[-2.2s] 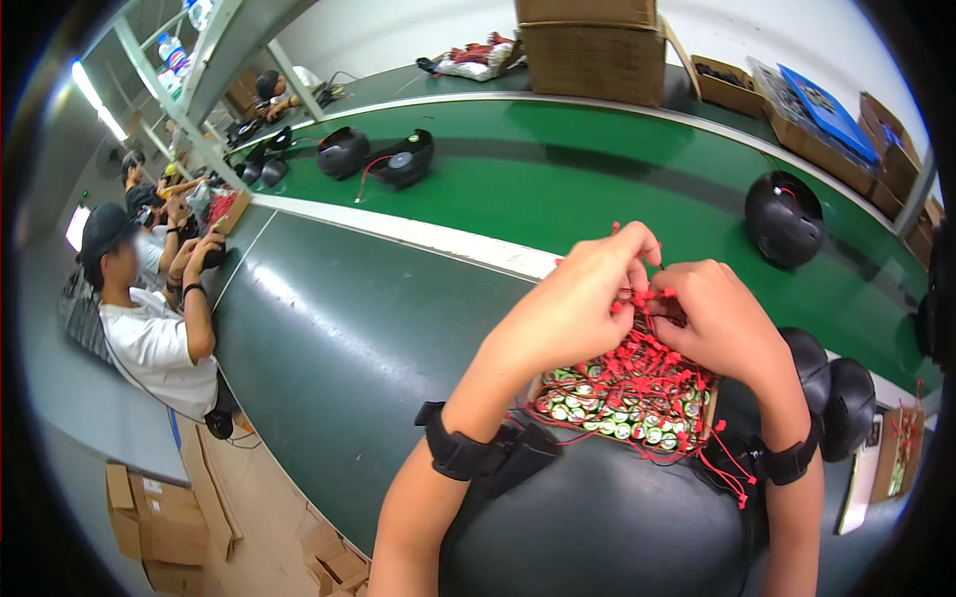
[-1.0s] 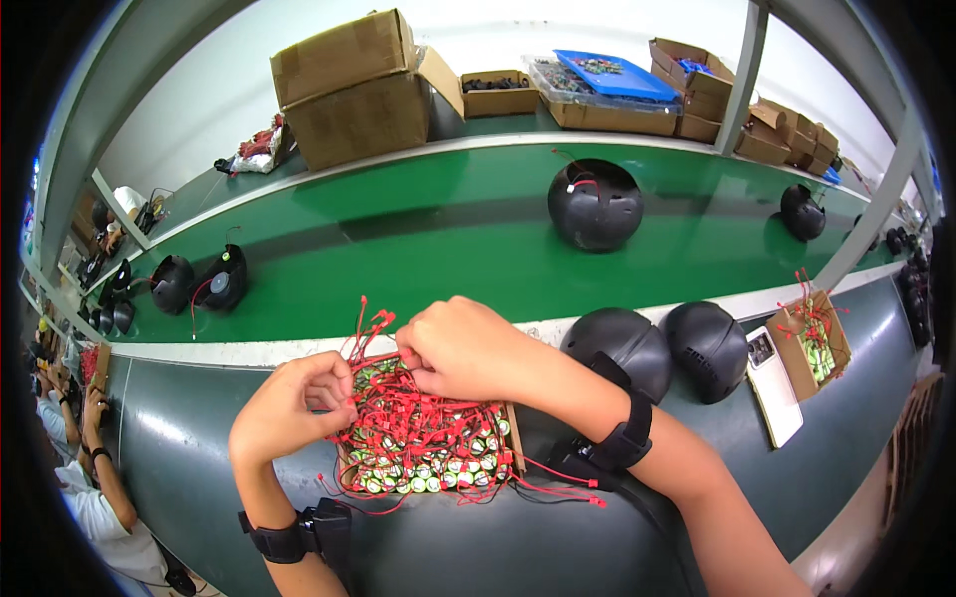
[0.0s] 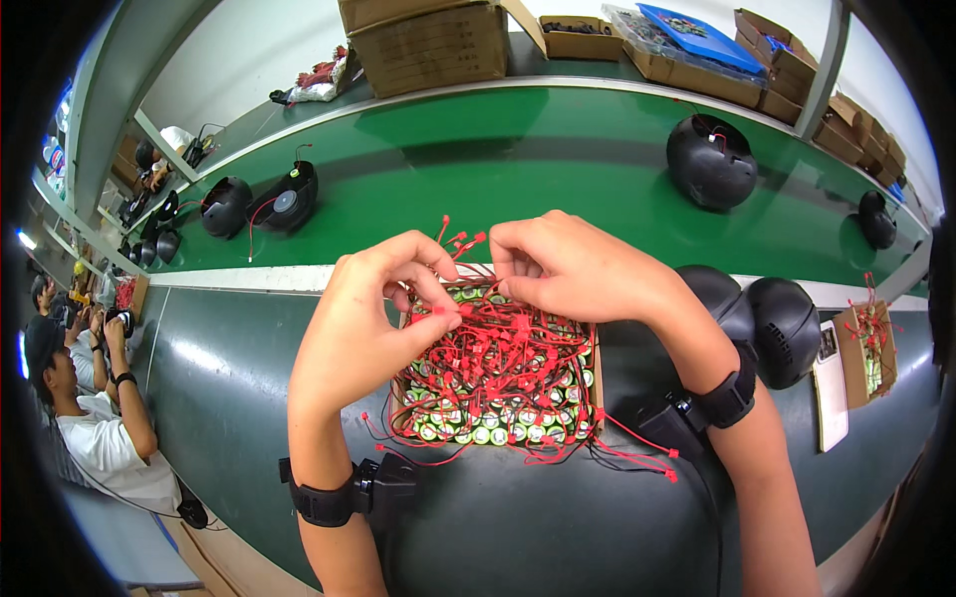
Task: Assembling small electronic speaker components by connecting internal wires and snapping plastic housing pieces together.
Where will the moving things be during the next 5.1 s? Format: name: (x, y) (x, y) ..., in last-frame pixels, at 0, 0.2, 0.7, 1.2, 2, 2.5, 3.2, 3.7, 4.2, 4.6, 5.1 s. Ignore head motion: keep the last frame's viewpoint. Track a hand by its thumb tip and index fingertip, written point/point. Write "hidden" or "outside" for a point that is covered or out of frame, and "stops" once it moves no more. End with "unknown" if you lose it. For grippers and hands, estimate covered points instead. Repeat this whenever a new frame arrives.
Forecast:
left hand: (445, 320)/(445, 281) (470, 333)/(462, 301) (451, 329)/(460, 299) (455, 327)/(470, 282) (439, 344)/(461, 302) (434, 334)/(452, 273) (443, 306)/(451, 254) (428, 295)/(425, 253) (435, 332)/(436, 274) (457, 330)/(460, 287) (438, 308)/(447, 282)
right hand: (509, 288)/(517, 279) (505, 289)/(521, 284) (482, 274)/(480, 305) (505, 310)/(502, 299) (498, 326)/(500, 311) (493, 321)/(493, 313) (498, 328)/(497, 308) (475, 305)/(464, 290) (472, 294)/(473, 284) (492, 312)/(495, 306) (516, 345)/(508, 323)

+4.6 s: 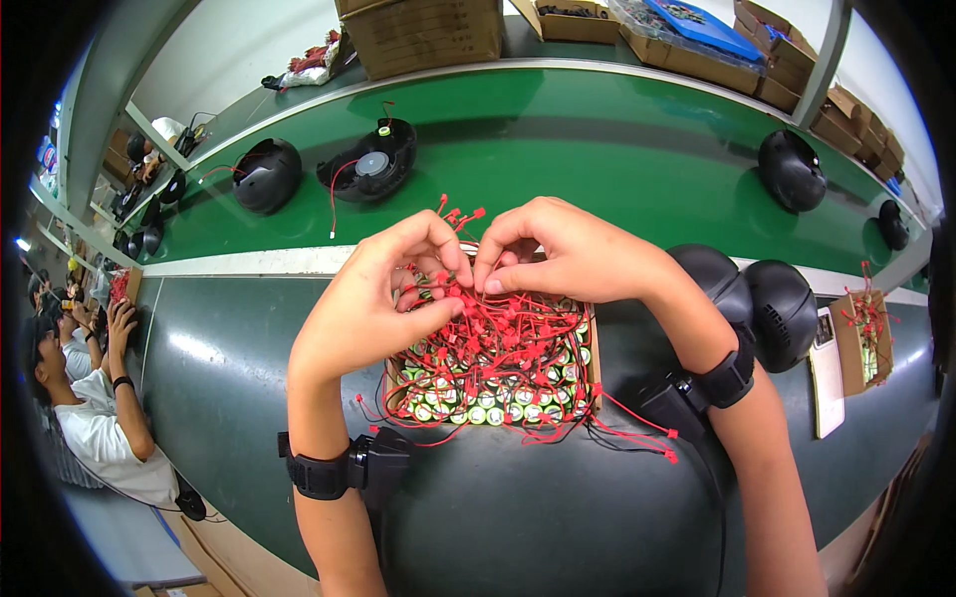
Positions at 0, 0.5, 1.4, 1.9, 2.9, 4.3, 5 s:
tangled bunch of red battery wires: (487, 328) (481, 329) (485, 327) (479, 330) (482, 332) (467, 332) (461, 328)
left hand: (454, 310)/(457, 266) (435, 288)/(443, 261) (435, 325)/(441, 281) (426, 308)/(431, 227) (424, 340)/(455, 291) (419, 339)/(451, 285) (412, 305)/(401, 278)
right hand: (489, 291)/(492, 286) (513, 325)/(505, 303) (508, 297)/(506, 304) (500, 302)/(467, 258) (512, 327)/(509, 310) (515, 339)/(500, 321) (526, 338)/(465, 303)

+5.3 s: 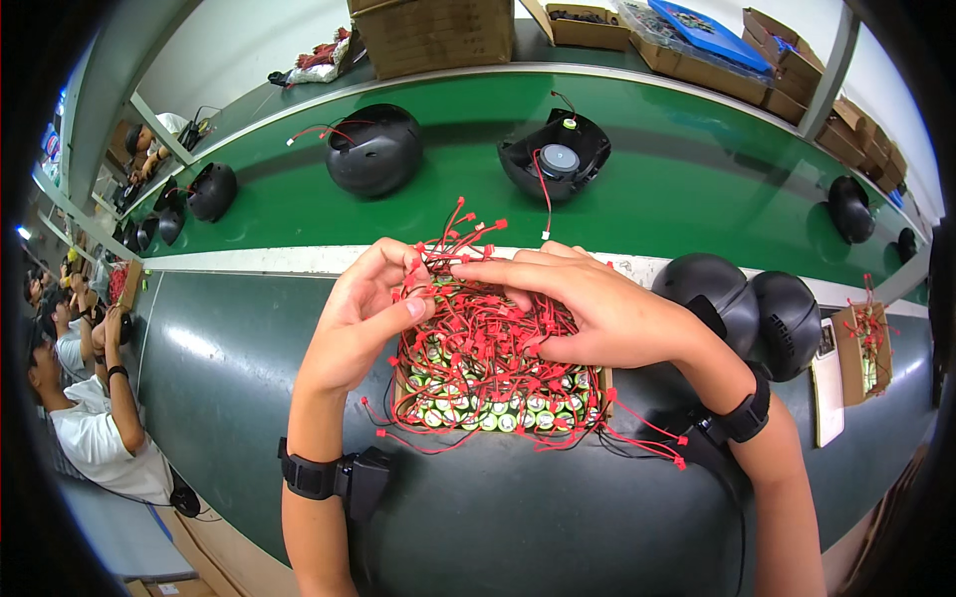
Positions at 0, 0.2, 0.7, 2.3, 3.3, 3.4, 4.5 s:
black housing half with speaker and wires: (556, 157) (556, 157) (556, 157) (556, 157) (556, 157) (556, 157) (691, 167)
left hand: (435, 303)/(417, 273) (438, 313)/(422, 284) (432, 296)/(439, 285) (435, 331)/(437, 261) (465, 391)/(451, 378) (465, 397)/(452, 382) (476, 407)/(465, 390)
right hand: (539, 343)/(461, 273) (542, 350)/(480, 302) (547, 345)/(488, 314) (502, 352)/(480, 321) (530, 322)/(546, 345) (532, 323)/(555, 350) (662, 190)/(664, 173)

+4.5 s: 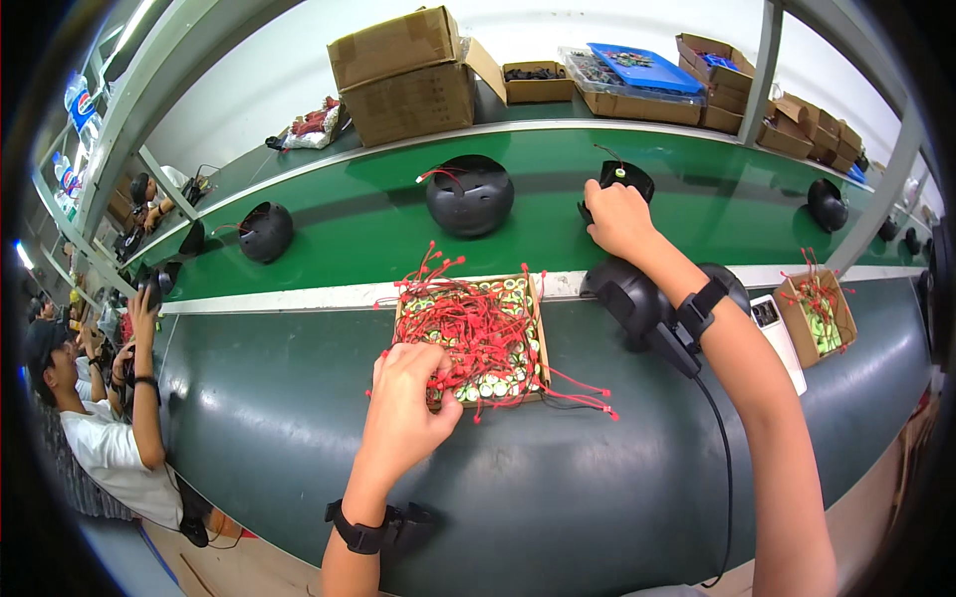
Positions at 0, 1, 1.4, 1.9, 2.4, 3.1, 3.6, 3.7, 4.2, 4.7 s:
black housing half with speaker and wires: (620, 194) (692, 366) (638, 481) (609, 507) (641, 495) (636, 499) (649, 475) (651, 467) stops
left hand: (453, 391)/(443, 375) (416, 347)/(410, 318) (343, 360)/(346, 345) (576, 555)/(578, 522) (643, 555)/(660, 523) (546, 413)/(565, 402) (544, 404)/(556, 393) (544, 402)/(556, 392) (552, 404)/(567, 395) (551, 411)/(560, 401)
right hand: (599, 218)/(599, 204) (725, 421)/(751, 392) (656, 542)/(677, 528) (628, 574)/(633, 557) (688, 505)/(669, 499) (663, 513)/(663, 492) (670, 477)/(674, 453) (669, 460)/(677, 443) (598, 405)/(600, 400) (589, 390)/(589, 388)

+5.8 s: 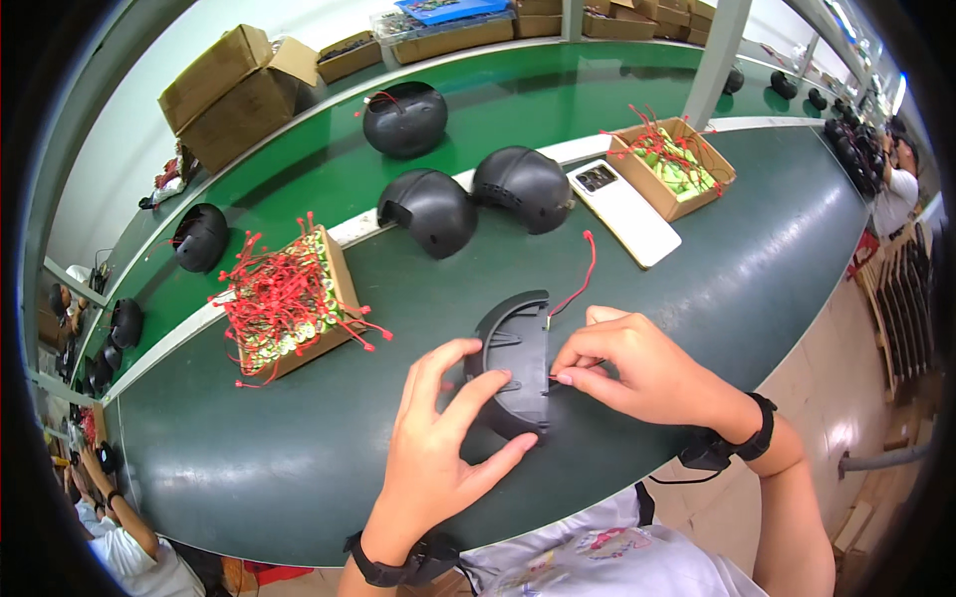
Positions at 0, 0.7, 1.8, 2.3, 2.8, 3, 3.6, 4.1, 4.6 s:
black housing half with speaker and wires: (511, 364) (526, 404) (506, 389) (513, 379) (506, 382) (509, 383) (528, 367) (525, 373) (550, 380)
black plastic housing half with vents: (523, 188) (523, 188) (523, 188) (523, 188) (523, 188) (523, 188) (533, 190) (632, 360) (629, 391)
left hand: (523, 436)/(505, 382) (544, 391)/(545, 359) (538, 385)/(563, 365) (548, 363)/(563, 362) (536, 358)/(554, 347) (533, 360)/(555, 349) (526, 361)/(546, 329) (527, 366)/(540, 323) (555, 362)/(580, 332)
right hand: (568, 384)/(568, 378) (548, 387)/(555, 360) (573, 346)/(578, 316) (581, 354)/(543, 299) (574, 353)/(549, 304) (576, 353)/(552, 305) (508, 193)/(513, 123) (664, 401)/(672, 318) (658, 447)/(653, 384)

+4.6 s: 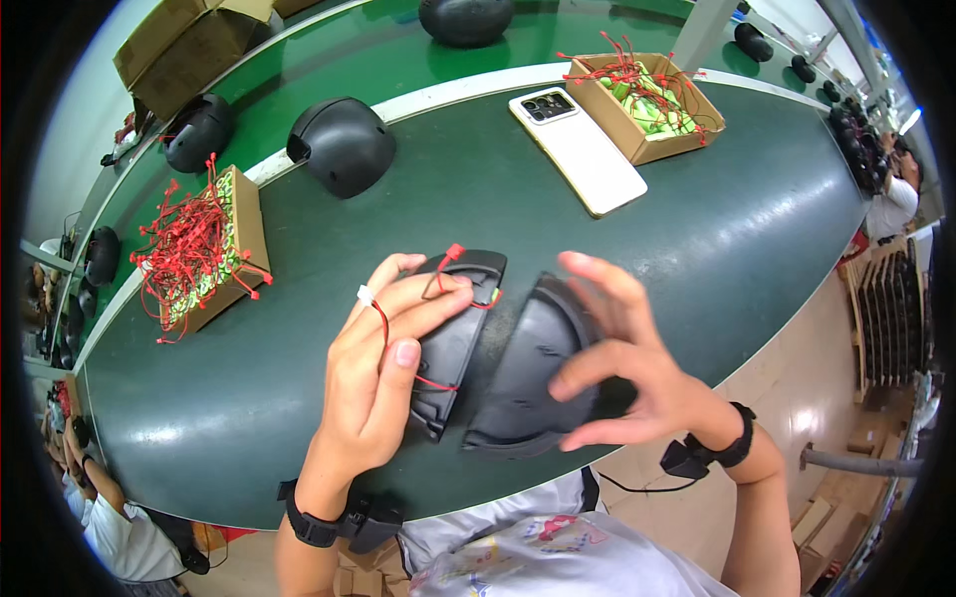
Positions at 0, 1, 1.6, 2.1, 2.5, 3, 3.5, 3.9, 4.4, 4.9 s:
black housing half with speaker and wires: (451, 342) (458, 364) (456, 365) (461, 360) (468, 357) (487, 360) (502, 369) (510, 368) (484, 352) (467, 370)
black plastic housing half with vents: (538, 369) (537, 396) (539, 397) (542, 396) (547, 397) (551, 400) (559, 401) (569, 399) (565, 399) (557, 401)
left hand: (419, 336)/(465, 297) (470, 389)/(495, 353) (480, 355)/(465, 358) (477, 352)/(443, 360) (487, 356)/(490, 333) (495, 357)/(508, 327) (510, 351)/(547, 328) (499, 372)/(538, 350) (529, 476)/(470, 267) (510, 490)/(497, 276)
right hand: (562, 442)/(555, 373) (554, 479)/(507, 293) (553, 478)/(504, 293) (550, 472)/(510, 287) (558, 473)/(513, 283) (559, 469)/(521, 281) (562, 469)/(529, 278) (569, 469)/(537, 274) (571, 480)/(532, 280) (567, 486)/(525, 277)

